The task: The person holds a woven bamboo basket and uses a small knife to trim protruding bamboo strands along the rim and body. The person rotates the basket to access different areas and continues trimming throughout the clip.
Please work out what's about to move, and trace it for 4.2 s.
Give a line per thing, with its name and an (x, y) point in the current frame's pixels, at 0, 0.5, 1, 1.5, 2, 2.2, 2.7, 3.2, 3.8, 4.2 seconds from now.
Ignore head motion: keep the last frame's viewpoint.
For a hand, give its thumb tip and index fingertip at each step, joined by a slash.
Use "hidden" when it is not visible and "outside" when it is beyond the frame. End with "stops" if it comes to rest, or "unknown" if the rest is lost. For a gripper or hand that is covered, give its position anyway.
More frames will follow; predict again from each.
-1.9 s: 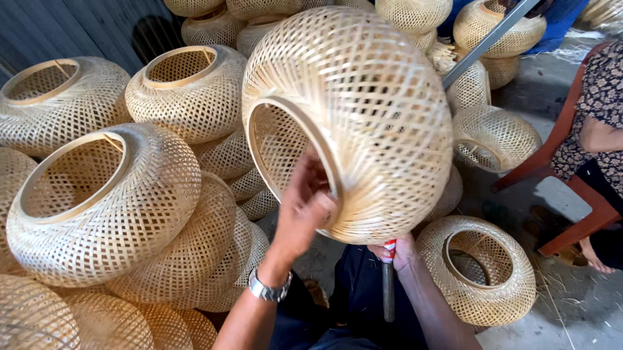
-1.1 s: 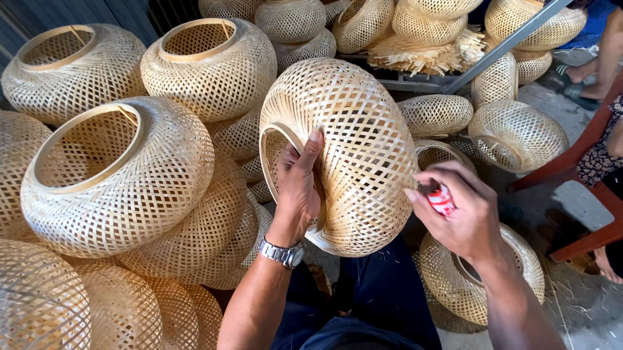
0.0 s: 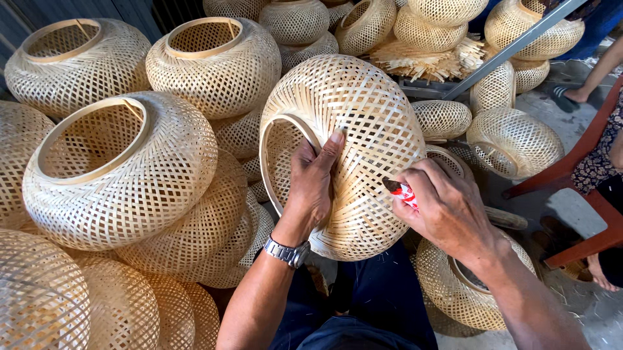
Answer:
round woven bamboo basket: (343, 156) (350, 158) (349, 153) (347, 150) (344, 150) (340, 141) (370, 113) (345, 143) (321, 127) (318, 127)
small knife with red-and-white wrap and dark handle: (408, 196) (453, 191) (422, 196) (417, 205) (438, 255) (434, 251) (397, 253) (381, 253) (386, 261) (397, 252)
left hand: (336, 136)/(340, 127) (325, 137)/(328, 127) (327, 142)/(330, 128) (325, 145)/(327, 132) (325, 154)/(321, 138) (331, 161)/(323, 138) (356, 194)/(354, 150) (295, 131)/(307, 125) (327, 163)/(324, 152) (349, 187)/(342, 172)
right hand: (393, 203)/(403, 179) (419, 191)/(430, 166) (390, 196)/(402, 173) (384, 210)/(396, 182) (430, 224)/(416, 212) (427, 216)/(416, 205) (410, 211)/(385, 220) (396, 217)/(371, 220) (386, 237)/(371, 239) (403, 224)/(380, 223)

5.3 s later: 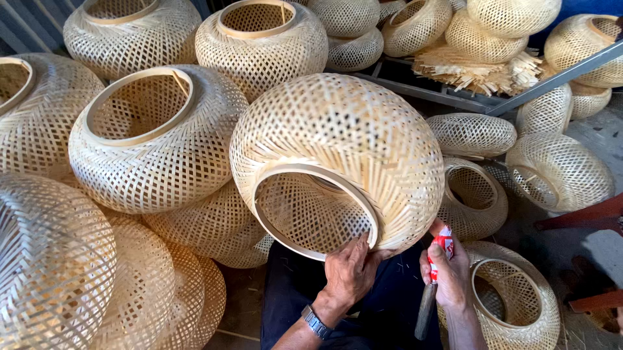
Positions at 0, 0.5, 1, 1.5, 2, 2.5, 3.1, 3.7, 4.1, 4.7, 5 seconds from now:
round woven bamboo basket: (337, 165) (342, 177) (343, 184) (342, 183) (350, 198) (345, 209) (351, 220) (322, 201) (323, 204) (312, 206) (313, 209)
small knife with red-and-white wrap and dark handle: (438, 259) (415, 268) (404, 272) (429, 272) (403, 231) (399, 244) (439, 252) (414, 235) (402, 228) (398, 235) (399, 233)
left hand: (386, 254)/(369, 233) (382, 269)/(373, 246) (374, 267)/(371, 248) (364, 264)/(364, 250) (357, 285)/(362, 268) (350, 239)/(345, 217) (355, 215)/(346, 203) (370, 220)/(359, 205) (372, 221)/(363, 210) (367, 220)/(362, 217) (368, 219)/(363, 218)
right hand: (437, 245)/(430, 224) (423, 258)/(409, 250) (417, 256)/(397, 259) (425, 247)/(426, 247) (394, 222)/(408, 220) (393, 237)/(403, 230) (425, 257)/(436, 230) (402, 242)/(411, 197) (396, 239)/(399, 195) (385, 239)/(394, 198) (386, 238)/(402, 191)

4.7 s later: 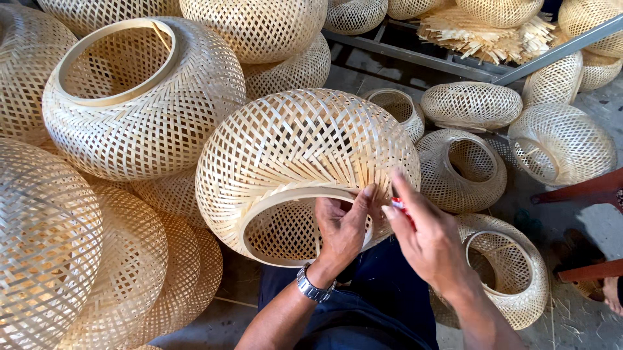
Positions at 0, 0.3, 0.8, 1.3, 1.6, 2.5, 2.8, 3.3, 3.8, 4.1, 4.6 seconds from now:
round woven bamboo basket: (308, 176) (309, 180) (297, 184) (302, 170) (305, 171) (306, 161) (316, 160) (325, 164) (333, 159) (330, 160) (324, 159)
small knife with red-and-white wrap and dark handle: (400, 207) (400, 205) (384, 193) (387, 191) (408, 179) (402, 180) (395, 177) (402, 168) (437, 164) (458, 162) (404, 172)
left hand: (366, 192)/(361, 188) (368, 190)/(363, 189) (367, 187)/(370, 185) (370, 183)/(365, 174) (371, 174)/(359, 157) (382, 176)/(369, 147) (387, 188)/(378, 146) (394, 187)/(389, 165) (392, 191)/(388, 160) (399, 191)/(393, 161) (402, 191)/(395, 167)
right hand: (385, 211)/(397, 168) (386, 210)/(405, 160) (377, 200)/(380, 165) (386, 194)/(389, 163) (400, 185)/(388, 160) (402, 198)/(391, 143) (393, 189)/(374, 132) (405, 186)/(368, 156) (479, 119)/(477, 86) (442, 182)/(440, 126) (408, 187)/(391, 138)

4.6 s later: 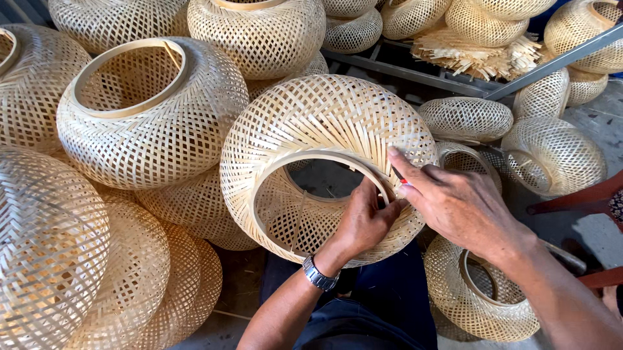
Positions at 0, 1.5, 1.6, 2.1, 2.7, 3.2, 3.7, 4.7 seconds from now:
round woven bamboo basket: (328, 170) (335, 178) (335, 180) (344, 178) (340, 179) (338, 185) (335, 178) (351, 182)
small knife with red-and-white wrap and dark handle: (404, 182) hidden hidden (438, 192) (412, 193) (468, 208) (416, 190) (516, 194)
right hand: (408, 197)/(392, 150) (415, 191)/(407, 169) (430, 178)/(427, 149) (429, 211)/(428, 153) (407, 206)/(399, 152) (420, 182)/(408, 156) (414, 207)/(405, 151) (496, 163)/(504, 156)

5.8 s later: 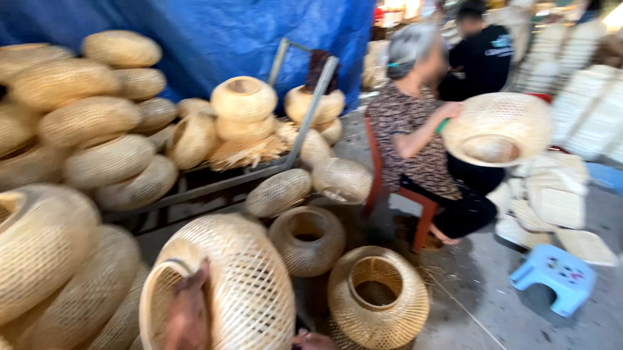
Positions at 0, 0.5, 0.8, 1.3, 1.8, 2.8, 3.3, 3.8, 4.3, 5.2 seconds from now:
round woven bamboo basket: (218, 290) (207, 247) (240, 231) (244, 223) (203, 224) (221, 259) (232, 277) (242, 270) (240, 274) (224, 290)
small knife with red-and-white wrap and dark handle: hidden hidden hidden hidden (326, 313) (331, 248) (327, 261) (339, 267) (337, 268) (329, 274)
left hand: (201, 272)/(201, 274) (176, 258)/(178, 257) (194, 249)/(195, 252) (169, 241)/(171, 242) (141, 250)/(147, 247) outside/(134, 319) outside/(163, 337) outside/(155, 340) outside/(157, 342) (174, 296)/(189, 282)

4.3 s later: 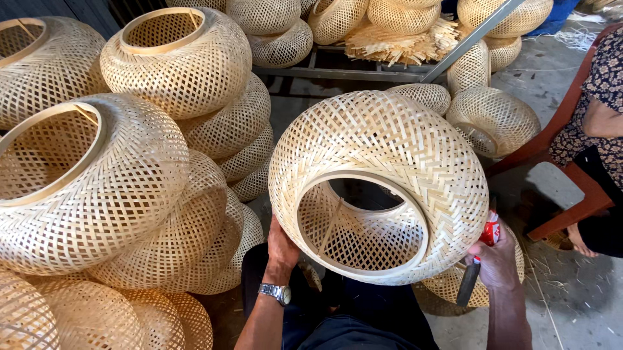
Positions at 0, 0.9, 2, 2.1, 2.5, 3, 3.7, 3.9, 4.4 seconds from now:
round woven bamboo basket: (378, 187) (372, 194) (347, 186) (347, 186) (347, 190) (347, 189) (357, 190) (349, 186) (342, 186)
small knife with red-and-white wrap and dark handle: (487, 238) (480, 239) (414, 202) (414, 202) (410, 202) (417, 202) (491, 191) (450, 205) (425, 207)
left hand: (274, 212)/(289, 202) (341, 177)/(355, 171) (376, 193)/(382, 186) (377, 194)/(384, 187) (379, 194)/(385, 188) (382, 192)/(389, 186) (356, 178)/(366, 173) (362, 180)/(372, 170) (365, 183)/(375, 174)
right hand: (473, 245)/(473, 214) (459, 249)/(468, 206) (413, 216)/(418, 168) (413, 215)/(417, 168) (408, 215)/(410, 176) (414, 212)/(413, 177) (485, 196)/(499, 155) (441, 223)/(432, 170) (419, 222)/(390, 177)

